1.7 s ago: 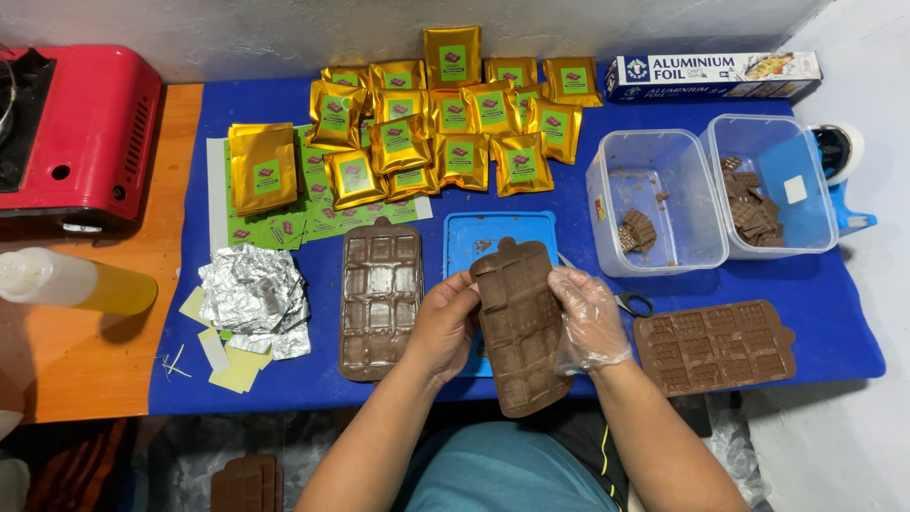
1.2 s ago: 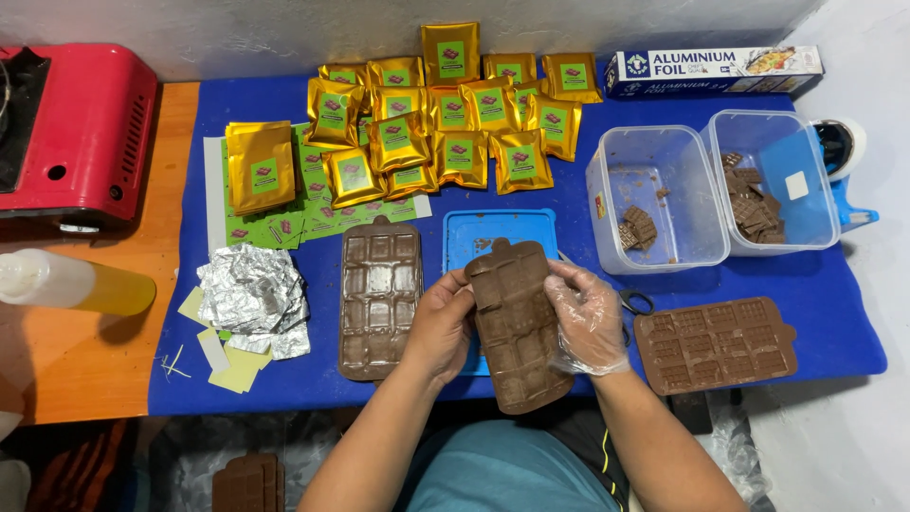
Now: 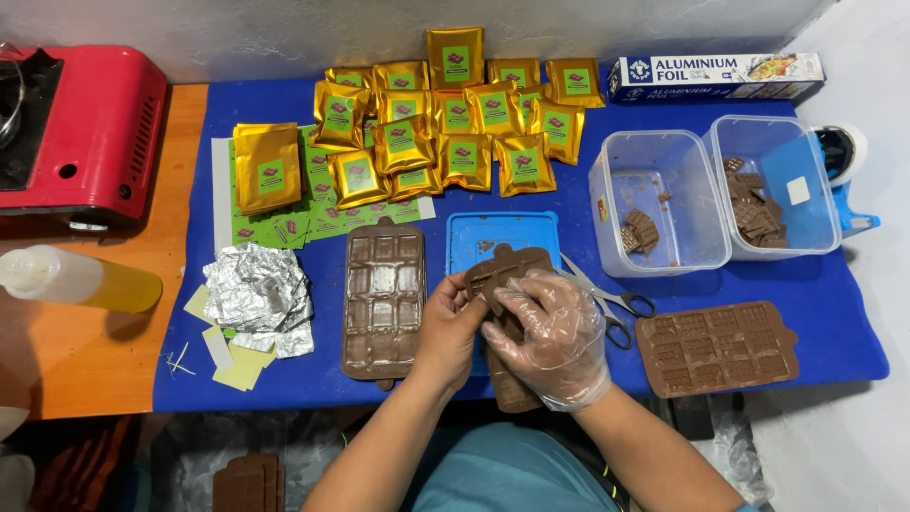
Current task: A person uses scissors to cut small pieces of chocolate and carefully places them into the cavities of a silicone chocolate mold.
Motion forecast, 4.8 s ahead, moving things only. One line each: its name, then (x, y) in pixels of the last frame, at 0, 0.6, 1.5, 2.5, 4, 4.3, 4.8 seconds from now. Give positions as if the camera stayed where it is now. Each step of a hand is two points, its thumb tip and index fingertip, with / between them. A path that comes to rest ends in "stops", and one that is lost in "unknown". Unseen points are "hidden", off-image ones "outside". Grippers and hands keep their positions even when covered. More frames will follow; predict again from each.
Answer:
small chocolate piece: (495, 297) (543, 258) hidden hidden hidden hidden hidden
left hand: (491, 294)/(483, 275) (471, 292)/(467, 280) (466, 283)/(466, 271) (478, 286)/(477, 261) (489, 301)/(469, 258) (481, 307)/(467, 261) (473, 307)/(453, 258)
right hand: (482, 319)/(496, 291) (549, 267)/(555, 259) (544, 273)/(536, 259) (548, 271)/(550, 252) (516, 293)/(516, 278) (493, 290)/(492, 286) (528, 245)/(533, 244)

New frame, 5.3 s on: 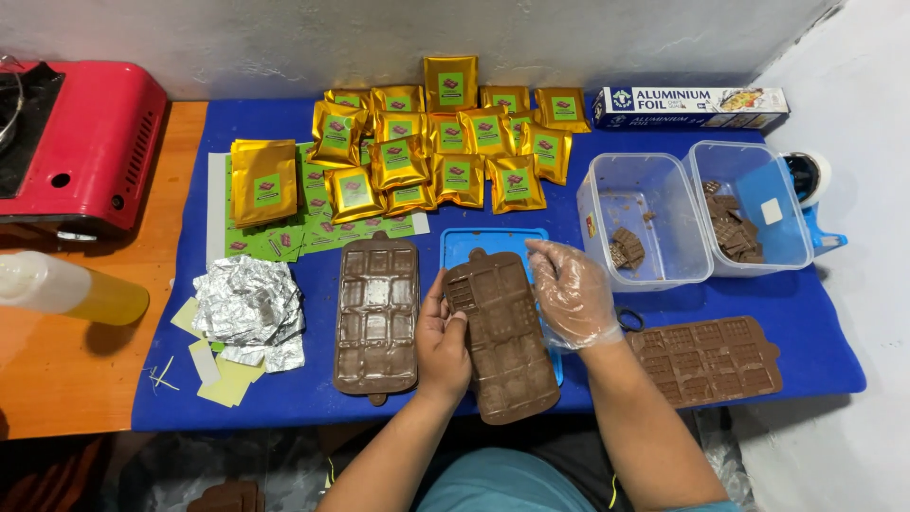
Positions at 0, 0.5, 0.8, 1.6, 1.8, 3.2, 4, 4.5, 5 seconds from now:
small chocolate piece: (485, 287) (492, 296) (493, 296) (494, 299) (494, 299) (503, 295) stops
left hand: (460, 319)/(442, 270) (473, 308)/(468, 274) (477, 307)/(471, 273) (476, 303)/(474, 283) (476, 304)/(475, 286) (495, 316)/(488, 288) (498, 314)/(490, 293) (498, 315)/(488, 295) (497, 316)/(492, 305)
right hand: (537, 257)/(528, 244) (531, 281)/(530, 260) (533, 281)/(532, 263) (530, 282)/(527, 263) (532, 282)/(528, 263) (541, 277)/(538, 257) stops

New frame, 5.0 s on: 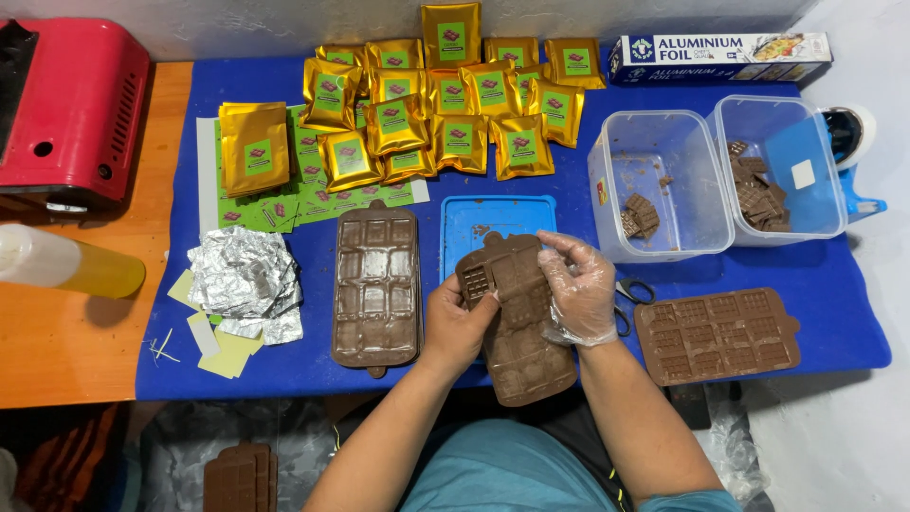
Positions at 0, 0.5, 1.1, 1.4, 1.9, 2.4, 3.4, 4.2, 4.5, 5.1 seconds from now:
small chocolate piece: (505, 272) (503, 274) (501, 273) (501, 275) (499, 278) (495, 279) (493, 283) (536, 252) hidden hidden
left hand: (499, 291)/(493, 280) (498, 283)/(499, 284) (494, 279)/(496, 281) (496, 275)/(498, 279) (504, 271)/(502, 275) (494, 281)/(496, 277) (492, 280)/(495, 274) (482, 282)/(474, 273) (479, 285)/(469, 261) (497, 277)/(494, 264)
right hand: (540, 251)/(539, 231) (537, 252)/(535, 233) (538, 250)/(538, 230) (534, 252)/(534, 233) (533, 255)/(532, 235) (526, 261)/(528, 234) (487, 296)/(495, 276) (545, 258)/(544, 251) (541, 268)/(532, 257) (542, 266)/(535, 275)

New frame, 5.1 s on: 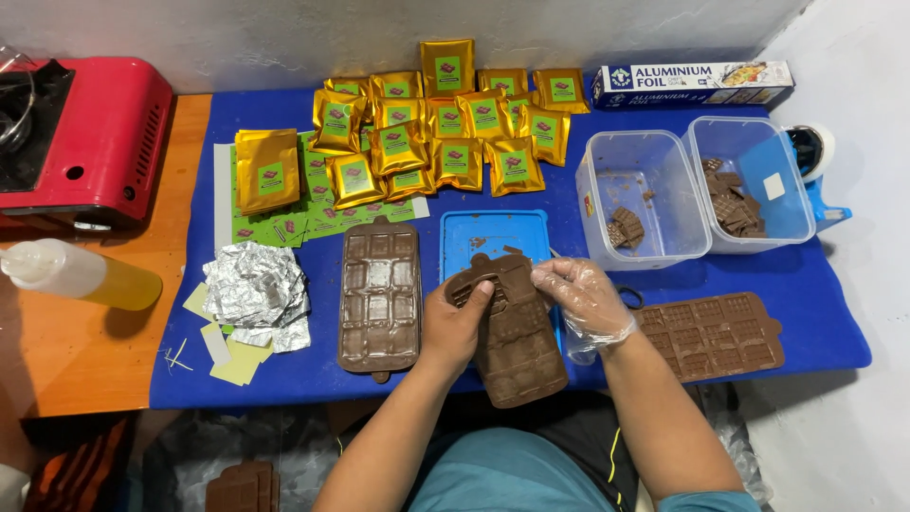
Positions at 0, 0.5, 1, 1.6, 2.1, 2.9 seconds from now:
brown silicone chocolate mold: (513, 329) (515, 328) (511, 330) (505, 335) (501, 336) (492, 333)
left hand: (492, 282)/(490, 271) (495, 278)/(493, 267) (494, 280)/(492, 269) (480, 278)/(480, 271) (479, 282)/(477, 275) (470, 282)/(467, 272)
right hand: (534, 271)/(528, 281) (527, 270)/(520, 277) (514, 283)/(512, 278) (514, 277)/(517, 252) (513, 282)/(502, 275) (541, 275)/(521, 261)

